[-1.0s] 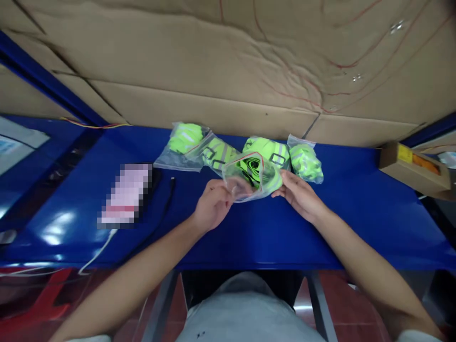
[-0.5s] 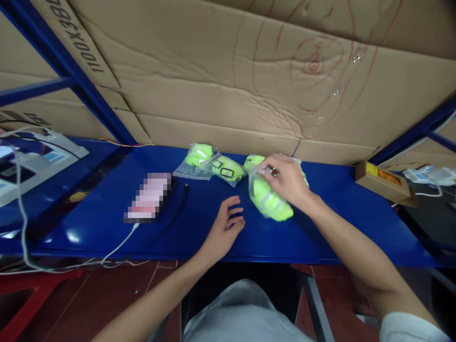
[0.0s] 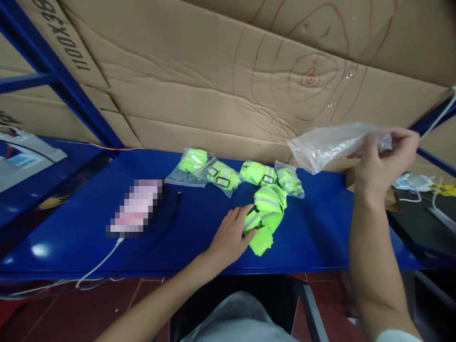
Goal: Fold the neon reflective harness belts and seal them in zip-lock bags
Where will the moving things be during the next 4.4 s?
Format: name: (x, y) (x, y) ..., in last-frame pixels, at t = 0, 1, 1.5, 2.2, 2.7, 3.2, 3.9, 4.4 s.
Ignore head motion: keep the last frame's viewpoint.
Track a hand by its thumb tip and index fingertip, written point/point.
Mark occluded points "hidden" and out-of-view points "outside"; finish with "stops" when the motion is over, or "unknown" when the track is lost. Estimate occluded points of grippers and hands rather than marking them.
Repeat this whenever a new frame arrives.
neon reflective harness belt: (264, 219) (234, 199) stops
neon reflective harness belt: (289, 180) (285, 187) (272, 191) (265, 202) (260, 207) (247, 216) (257, 224) (274, 169)
clear zip-lock bag: (335, 145) (315, 181) stops
clear zip-lock bag: (289, 180) (278, 182) (268, 192) (265, 210) (260, 215) (247, 222) (252, 245) (272, 168)
left hand: (254, 227)/(254, 206) (260, 206)/(265, 196) (254, 198)/(251, 203) (194, 222)/(196, 207) (193, 246)/(191, 237) (246, 247)/(248, 258) (231, 234)/(231, 251) (241, 241)/(248, 239)
right hand: (368, 135)/(377, 133) (304, 177)/(288, 175) (286, 180)/(283, 176) (263, 223)/(261, 220) (251, 233)/(251, 234) (248, 244)/(243, 244) (279, 222)/(275, 214) (316, 169)/(311, 169)

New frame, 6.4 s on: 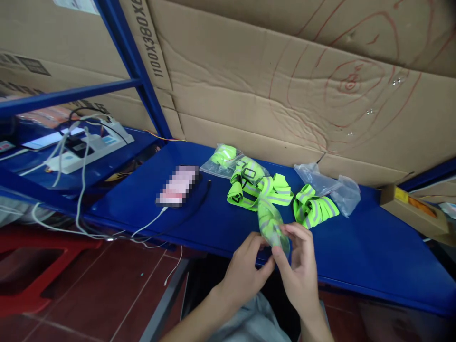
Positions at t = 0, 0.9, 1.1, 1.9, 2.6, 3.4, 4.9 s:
neon reflective harness belt: (256, 192) (256, 192) (256, 192) (256, 192) (256, 192) (284, 199) (283, 197)
neon reflective harness belt: (271, 225) (271, 225) (270, 222) (277, 242) (324, 164) (316, 177) (316, 177)
neon reflective harness belt: (250, 171) (250, 171) (250, 171) (250, 171) (250, 171) (250, 171) (238, 205)
clear zip-lock bag: (274, 230) (271, 229) (271, 224) (271, 240) (329, 157) (418, 134) (377, 177)
clear zip-lock bag: (249, 170) (249, 170) (249, 170) (249, 170) (249, 170) (249, 170) (232, 207)
left hand: (271, 252)/(271, 249) (271, 247)/(269, 252) (270, 245)/(266, 251) (242, 232)/(246, 232) (263, 240)/(268, 232) (274, 198)/(284, 194) (233, 212)/(232, 209)
right hand: (275, 246)/(284, 231) (272, 259)/(273, 242) (274, 260)/(271, 248) (298, 214)/(292, 212) (354, 135)/(353, 132) (428, 153)/(413, 146) (374, 181)/(376, 169)

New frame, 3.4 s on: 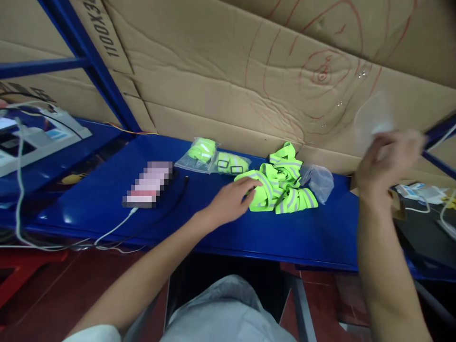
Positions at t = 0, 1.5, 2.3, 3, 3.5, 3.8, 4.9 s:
neon reflective harness belt: (231, 163) (217, 199) (225, 207) (231, 197) (237, 201) (237, 200) (247, 192)
clear zip-lock bag: (375, 123) (344, 165) (316, 169) stops
clear zip-lock bag: (230, 163) (211, 201) (222, 210) (230, 202) (237, 204) (238, 207) (238, 194)
left hand: (252, 190)/(262, 185) (210, 207)/(210, 204) (212, 208)/(219, 208) (236, 231)/(233, 227) (243, 232)/(244, 236) (222, 214)/(221, 214) (227, 182)/(227, 176)
right hand: (384, 141)/(373, 135) (343, 169)/(345, 157) (311, 188)/(310, 176) (234, 235)/(233, 238) (245, 232)/(244, 232) (252, 231)/(251, 236) (278, 179)/(279, 181)

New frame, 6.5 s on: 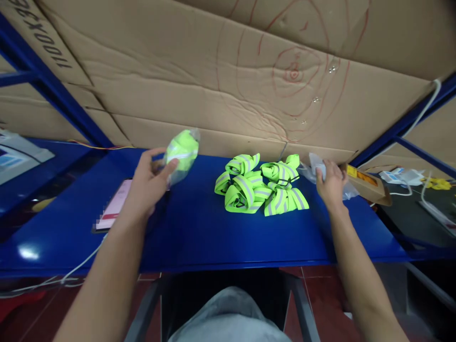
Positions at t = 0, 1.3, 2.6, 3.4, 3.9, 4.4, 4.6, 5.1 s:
neon reflective harness belt: (244, 193) (244, 193) (244, 193) (244, 193) (246, 190) (225, 170) (227, 162) (230, 172)
neon reflective harness belt: (281, 170) (281, 170) (281, 170) (281, 170) (274, 176) (280, 170) (275, 170) (272, 170)
neon reflective harness belt: hidden (219, 218) (261, 100) (267, 157) stops
clear zip-lock bag: hidden (218, 223) (290, 102) (326, 172) (333, 185) stops
right hand: (315, 171)/(317, 163) (224, 250)/(228, 253) (324, 80)/(319, 96) (321, 179)/(320, 182) (268, 174)/(272, 164) (275, 180)/(271, 167) (260, 192)/(256, 181) (272, 177)/(273, 168)

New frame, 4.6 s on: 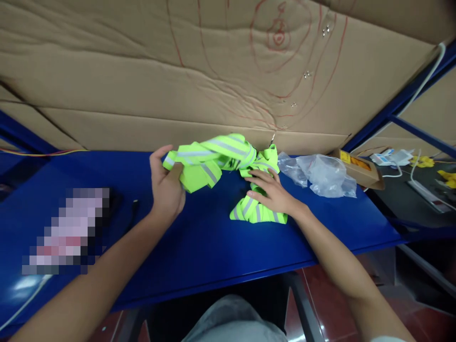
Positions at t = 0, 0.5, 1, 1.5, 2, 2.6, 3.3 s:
neon reflective harness belt: (205, 161) (210, 173) (212, 180) (223, 172) (212, 175) (212, 131) (210, 167)
neon reflective harness belt: (264, 165) (261, 164) (252, 165) stops
left hand: (185, 162)/(172, 149) (197, 163)/(203, 159) (209, 174)/(210, 162) (226, 198)/(205, 154) (216, 183)/(216, 176) (135, 45)/(139, 14) (222, 139)/(208, 144)
right hand: (249, 192)/(244, 179) (261, 173)/(263, 161) (225, 216)/(225, 176) (259, 169)/(257, 165) (252, 183)/(248, 161) (256, 101)/(248, 112) (251, 125)/(249, 109)

